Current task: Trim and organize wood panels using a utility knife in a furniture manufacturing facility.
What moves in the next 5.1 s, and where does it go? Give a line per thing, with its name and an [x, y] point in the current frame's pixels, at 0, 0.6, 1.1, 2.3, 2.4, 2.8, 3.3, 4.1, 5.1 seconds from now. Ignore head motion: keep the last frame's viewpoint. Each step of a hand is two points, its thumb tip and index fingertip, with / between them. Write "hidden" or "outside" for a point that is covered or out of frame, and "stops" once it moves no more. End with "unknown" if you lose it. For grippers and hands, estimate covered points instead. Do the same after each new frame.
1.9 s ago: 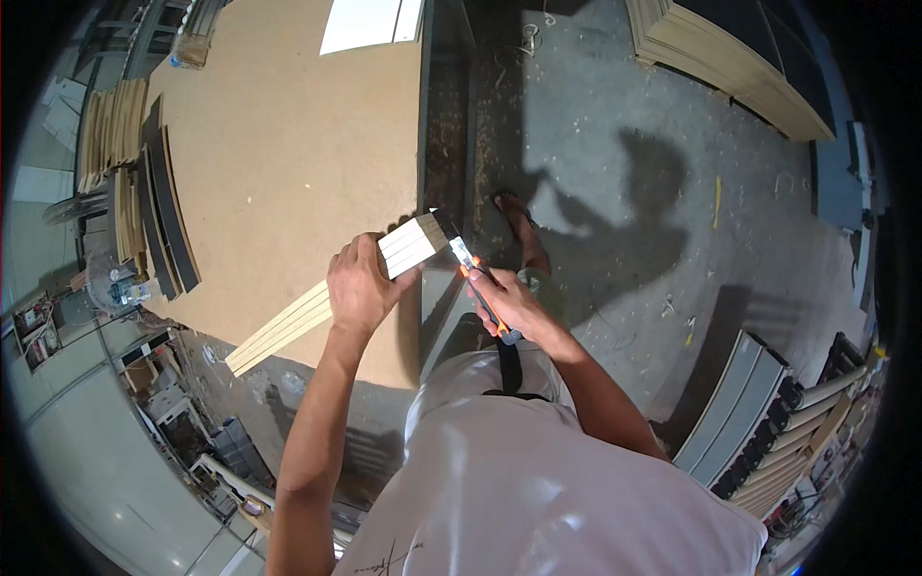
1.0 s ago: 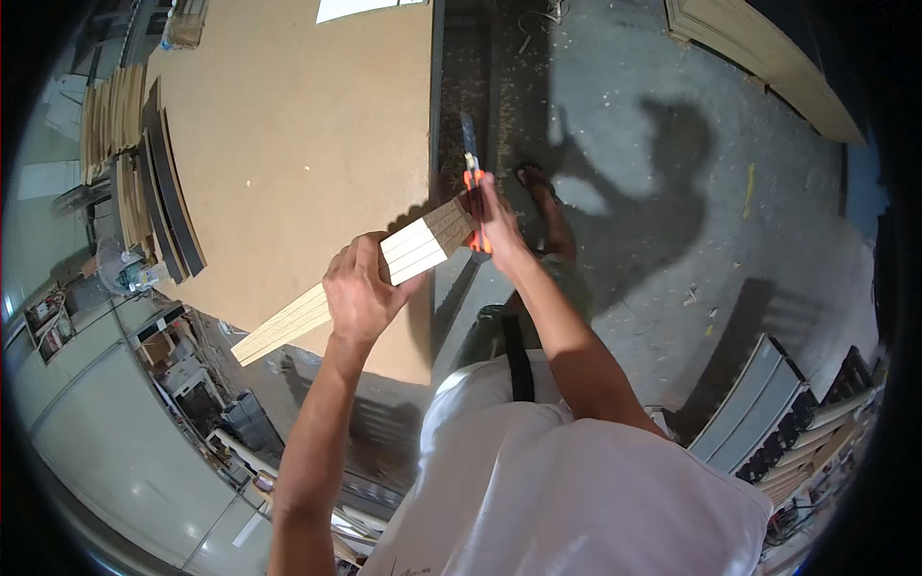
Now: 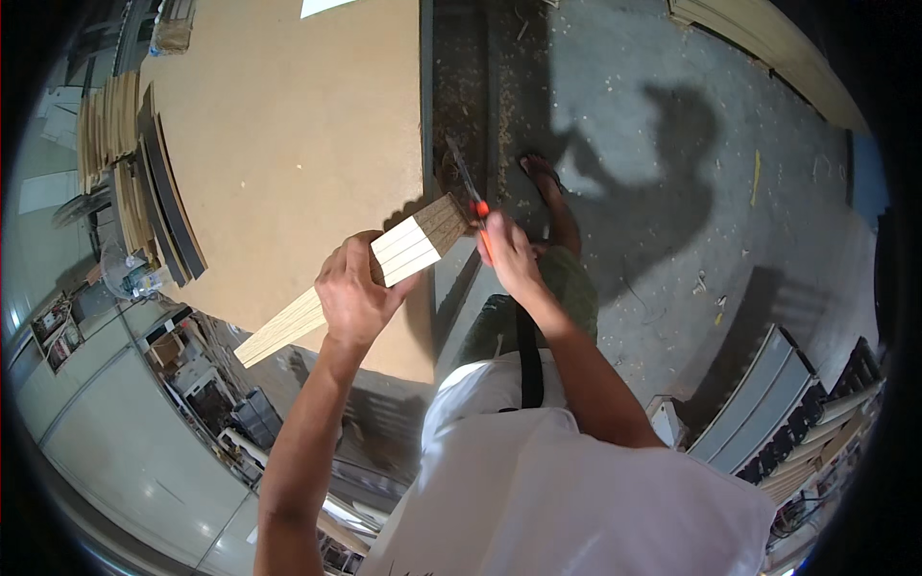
orange and black utility knife: [477, 204] [498, 264] [473, 225] [509, 226] [525, 225] [507, 174] [451, 197] [424, 201] [382, 104]
dark laminated wood panel: [310, 292] [306, 298] [303, 302] [314, 299] [327, 298] [365, 302] [341, 311] [326, 300] [260, 260]
dark laminated wood panel: [313, 304] [307, 308] [306, 312] [317, 309] [330, 308] [343, 320] [357, 334] [335, 320] [353, 284]
dark laminated wood panel: [316, 314] [308, 320] [309, 324] [321, 320] [335, 319] [353, 323] [373, 327] [361, 298] [361, 298]
dark laminated wood panel: [318, 323] [312, 330] [313, 331] [323, 328] [335, 327] [339, 342] [343, 358] [336, 353] [336, 353]
left hand: [417, 266]/[374, 238] [410, 275]/[372, 243] [409, 274]/[374, 242] [414, 276]/[381, 244] [421, 282]/[388, 252] [491, 311]/[448, 283] [466, 298]/[447, 311] [441, 293]/[447, 291] [470, 286]/[455, 308]
right hand: [486, 221]/[473, 229] [507, 270]/[500, 263] [478, 231]/[475, 223] [498, 249]/[499, 238] [514, 241]/[514, 227] [496, 197]/[498, 183] [471, 214]/[471, 203] [440, 219]/[440, 203] [411, 116]/[413, 113]

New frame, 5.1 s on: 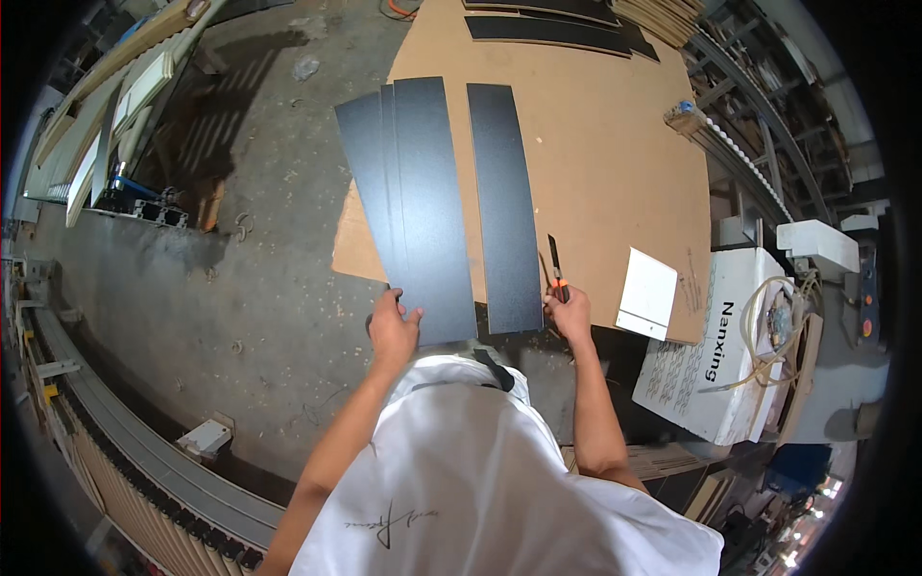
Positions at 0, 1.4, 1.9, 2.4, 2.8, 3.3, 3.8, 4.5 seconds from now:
orange and black utility knife: [558, 282] [523, 292] [553, 291] [540, 354] [540, 355] [544, 332] [551, 276] [552, 218]
dark laminated wood panel: [431, 209] [463, 224] [499, 217] stops
left hand: [419, 313]/[399, 296] [442, 282]/[441, 293] [477, 259]/[471, 265] [512, 285]/[505, 252] [508, 283]/[500, 251] [509, 283]/[499, 251] [505, 288]/[493, 253] [506, 299]/[493, 264]
right hand: [544, 299]/[545, 299] [506, 314]/[508, 302] [535, 310]/[534, 293] [538, 365]/[548, 353] [538, 361]/[548, 349] [543, 345]/[549, 335] [553, 285]/[557, 277] [555, 223]/[556, 222]

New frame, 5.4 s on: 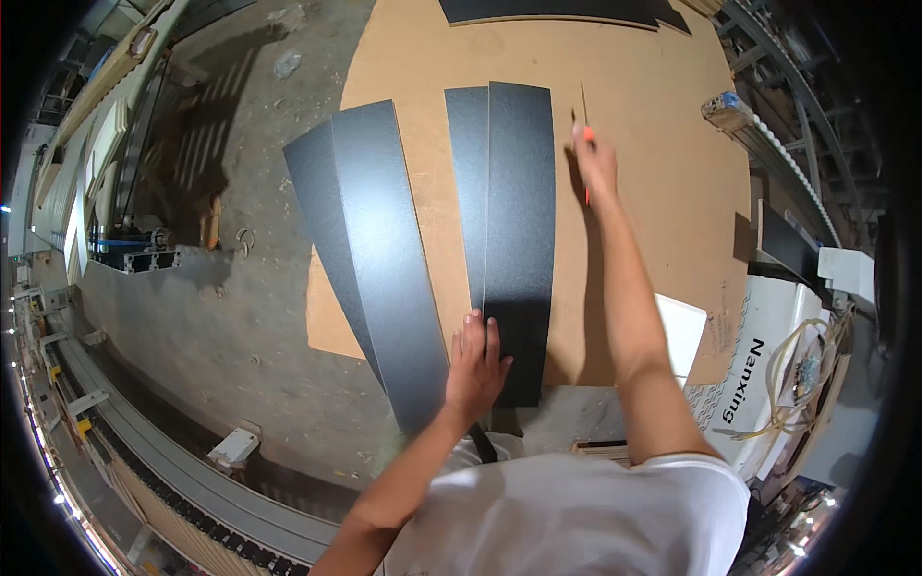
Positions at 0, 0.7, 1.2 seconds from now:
orange and black utility knife: [588, 135] [581, 308] [463, 330]
dark laminated wood panel: [386, 259] [386, 259] [408, 263]
left hand: [508, 360]/[490, 323] [512, 344]/[501, 331] [412, 372]/[395, 359]
right hand: [574, 131]/[577, 148] [563, 319]/[564, 317] [459, 346]/[467, 329]

